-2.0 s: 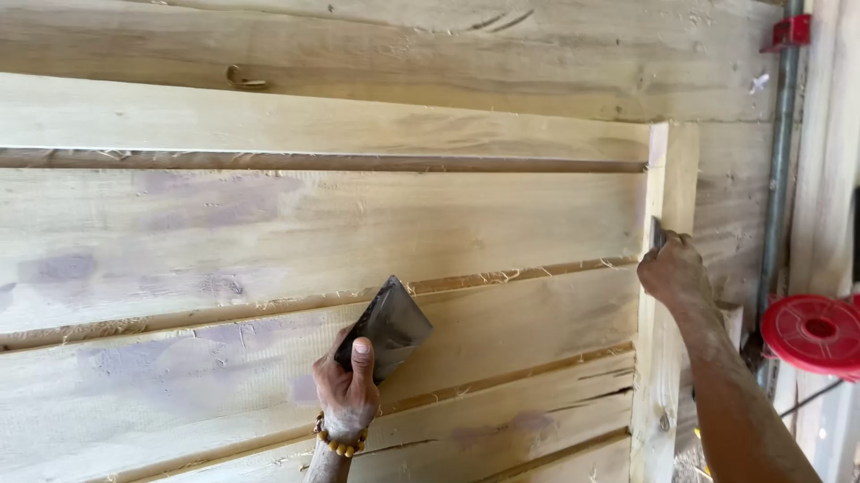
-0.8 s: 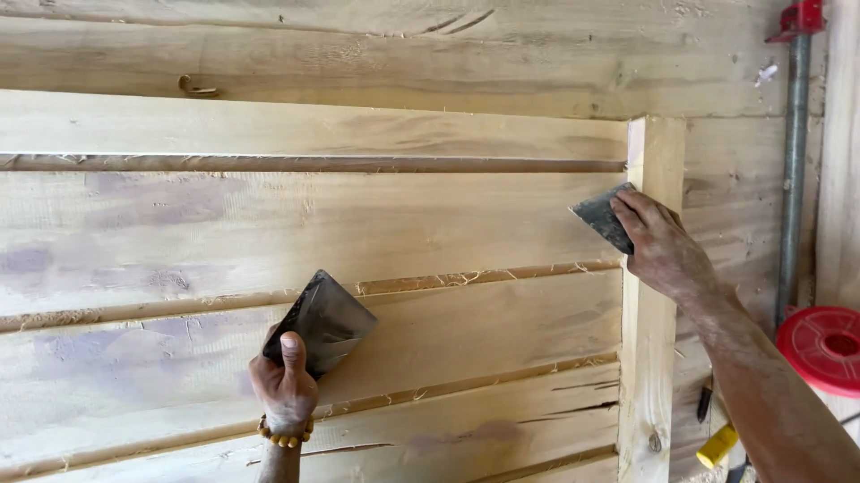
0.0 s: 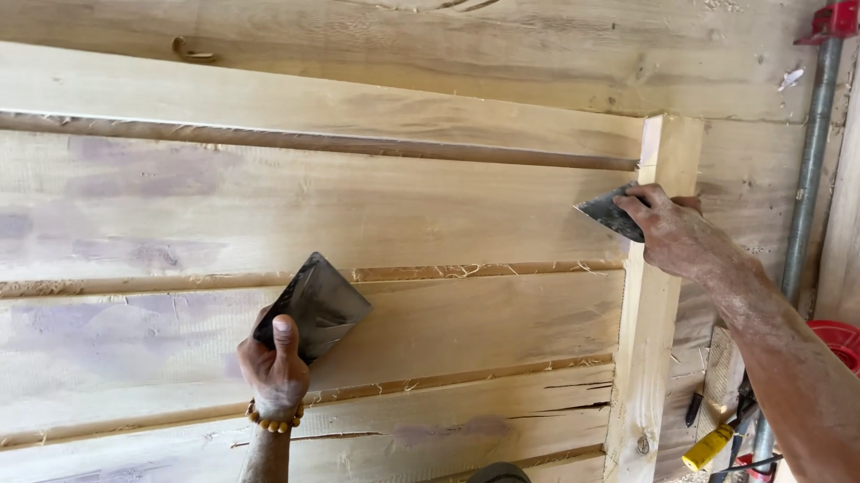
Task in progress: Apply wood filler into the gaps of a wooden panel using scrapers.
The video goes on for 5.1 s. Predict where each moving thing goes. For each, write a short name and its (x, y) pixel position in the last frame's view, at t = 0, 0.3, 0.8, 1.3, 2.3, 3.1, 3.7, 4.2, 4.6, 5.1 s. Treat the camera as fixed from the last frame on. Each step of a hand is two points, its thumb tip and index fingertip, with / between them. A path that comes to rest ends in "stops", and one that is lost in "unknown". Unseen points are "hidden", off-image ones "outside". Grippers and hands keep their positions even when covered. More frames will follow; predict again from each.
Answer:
wide dark metal scraper: (317, 307) (319, 305) (317, 307) (317, 307) (310, 314) (308, 311) (314, 305) (313, 306) (485, 420) outside
smaller blue-grey metal scraper: (615, 213) (613, 241) (615, 259) (626, 176) (644, 168) (610, 248) (627, 219) (628, 270) (673, 424) outside
left hand: (281, 317)/(296, 305) (283, 317)/(301, 303) (282, 320)/(299, 300) (282, 320)/(300, 300) (279, 323)/(295, 304) (277, 321)/(294, 300) (283, 316)/(299, 294) (278, 317)/(296, 297) (431, 401)/(477, 366) outside
right hand: (653, 238)/(620, 200) (645, 267)/(623, 228) (645, 287)/(615, 257) (641, 200)/(631, 169) (662, 197)/(654, 172) (641, 275)/(619, 239) (656, 256)/(637, 218) (645, 305)/(632, 270) (665, 445)/(683, 416) outside

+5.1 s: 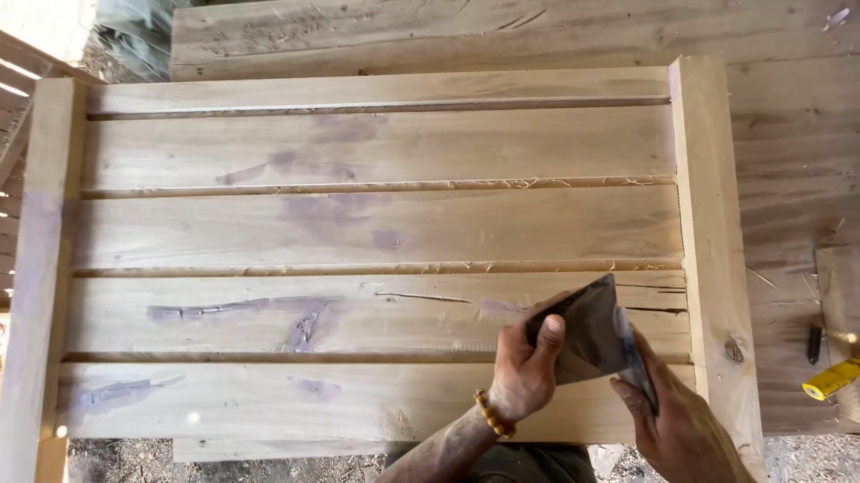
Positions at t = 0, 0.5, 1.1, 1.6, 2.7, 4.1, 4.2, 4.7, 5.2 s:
wide dark metal scraper: (583, 331) (371, 418) (353, 467) (364, 419) (253, 306) (420, 350) (421, 376) (430, 399) (413, 423)
smaller blue-grey metal scraper: (636, 360) outside outside outside (385, 224) (454, 403) (453, 420) (466, 465) (477, 437)
left hand: (559, 317)/(570, 298) (396, 397)/(383, 413) (355, 439)/(364, 471) (352, 406)/(367, 435) (204, 316)/(238, 301) (376, 412)/(398, 341) (373, 440)/(405, 361) (388, 457)/(413, 385) (396, 451)/(405, 388)
right hand: (626, 380)/(639, 325) outside outside outside (398, 258)/(368, 228) (461, 427)/(445, 418) (461, 441)/(448, 435) (465, 481)/outside (465, 472)/(451, 477)

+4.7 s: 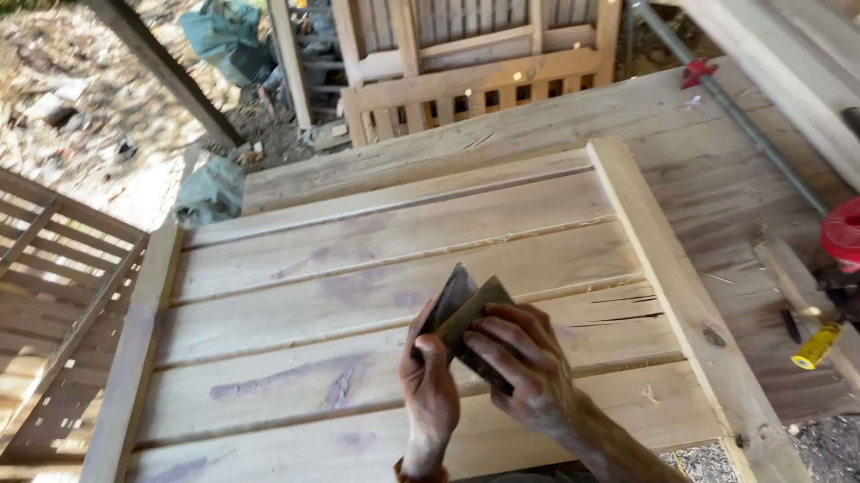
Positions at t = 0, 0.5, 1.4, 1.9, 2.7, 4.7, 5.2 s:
wide dark metal scraper: (449, 301) (440, 331) (479, 413) (511, 431) (555, 276) hidden hidden
smaller blue-grey metal scraper: (477, 326) (486, 327) (545, 319) (578, 438) (582, 318) (608, 208) (635, 212)
left hand: (424, 338)/(437, 302) (430, 338)/(433, 315) (461, 350)/(486, 362) (501, 378)/(524, 388) (555, 259)/(557, 265) unknown
right hand: (482, 357)/(472, 333) (486, 376)/(469, 338) (543, 331)/(542, 314) (591, 416)/(588, 399) (579, 343)/(566, 306) (579, 201)/(609, 202) (592, 201)/(633, 202)

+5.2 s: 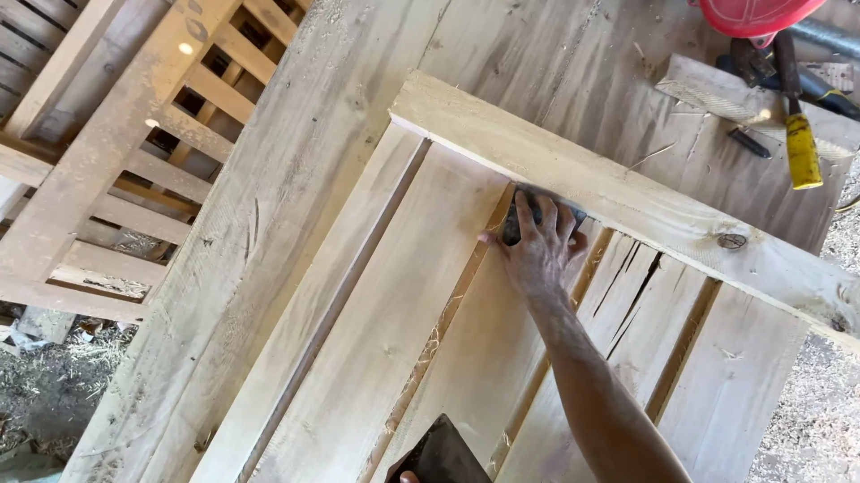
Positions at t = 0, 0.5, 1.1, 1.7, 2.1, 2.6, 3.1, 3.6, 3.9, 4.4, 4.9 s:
wide dark metal scraper: hidden (439, 443) (611, 429) (635, 381) (603, 419) (610, 428) (634, 449) (640, 445) (637, 449) (646, 419) (809, 404)
smaller blue-grey metal scraper: (540, 215) (514, 258) (703, 427) (793, 366) (754, 229) (737, 259) (747, 252) (750, 261) (774, 242) (769, 263) outside
right hand: (479, 240)/(522, 198) (505, 264)/(505, 248) outside/(683, 435) (804, 372)/(759, 355) (767, 239)/(738, 218) (762, 279)/(730, 246) (765, 262)/(727, 239) (775, 267)/(736, 249) (811, 259)/(766, 229) (790, 276)/(763, 251) outside

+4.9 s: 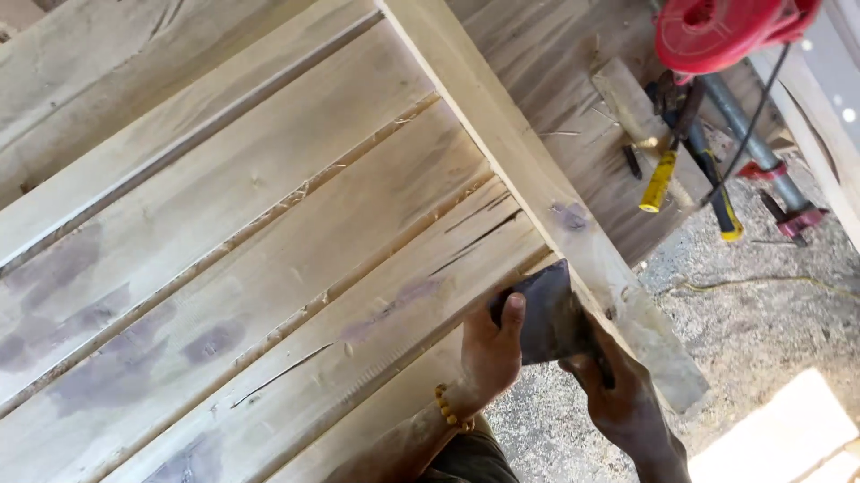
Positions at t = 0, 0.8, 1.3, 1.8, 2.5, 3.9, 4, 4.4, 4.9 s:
wide dark metal scraper: (544, 314) (419, 301) outside outside outside outside outside outside outside
smaller blue-grey metal scraper: (591, 338) (591, 240) hidden hidden outside outside outside outside outside
left hand: (513, 297)/(516, 284) (384, 303)/(391, 320) outside outside outside outside outside outside outside
right hand: (582, 357)/(592, 314) (608, 257)/(591, 234) (519, 244)/(507, 216) (531, 266)/(531, 255) outside outside outside outside outside

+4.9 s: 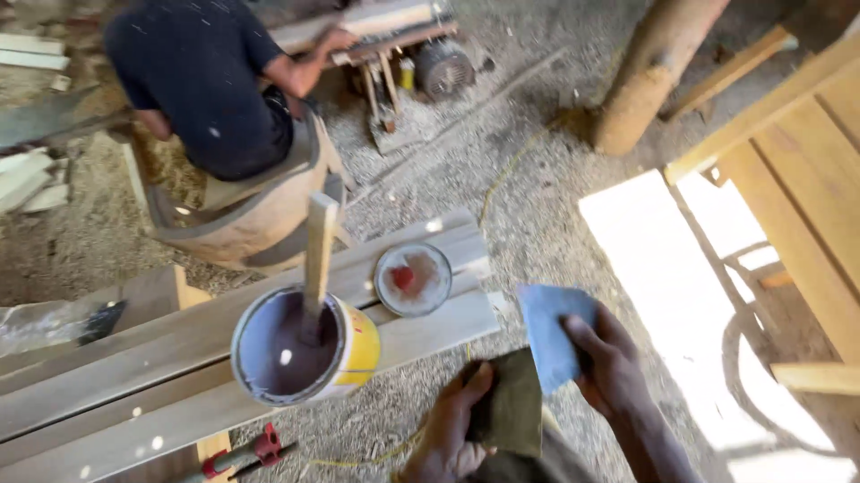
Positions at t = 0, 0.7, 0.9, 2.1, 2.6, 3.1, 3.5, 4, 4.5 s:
wide dark metal scraper: (508, 401) (583, 315) (558, 305) (387, 357) (379, 333) (371, 308) (364, 288) (376, 266) (371, 260)
smaller blue-grey metal scraper: (556, 333) (664, 258) (655, 254) (499, 248) (417, 242) (439, 228) (472, 215) (442, 232) (456, 255)
wooden stirring stick: (317, 266) (317, 266) (317, 266) (317, 266) (334, 192) (366, 178) (349, 140) (306, 139) (410, 182)
left hand: (474, 345)/(493, 346) (566, 278)/(567, 285) (539, 279)/(544, 285) (352, 357)/(360, 339) unknown
right hand: (575, 318)/(565, 299) (673, 255)/(668, 242) (674, 242)/(662, 244) (467, 196)/(453, 206) (351, 206)/(372, 204) (374, 177)/(391, 183) (408, 128)/(429, 141) (384, 129)/(412, 155) (417, 201)/(434, 208)

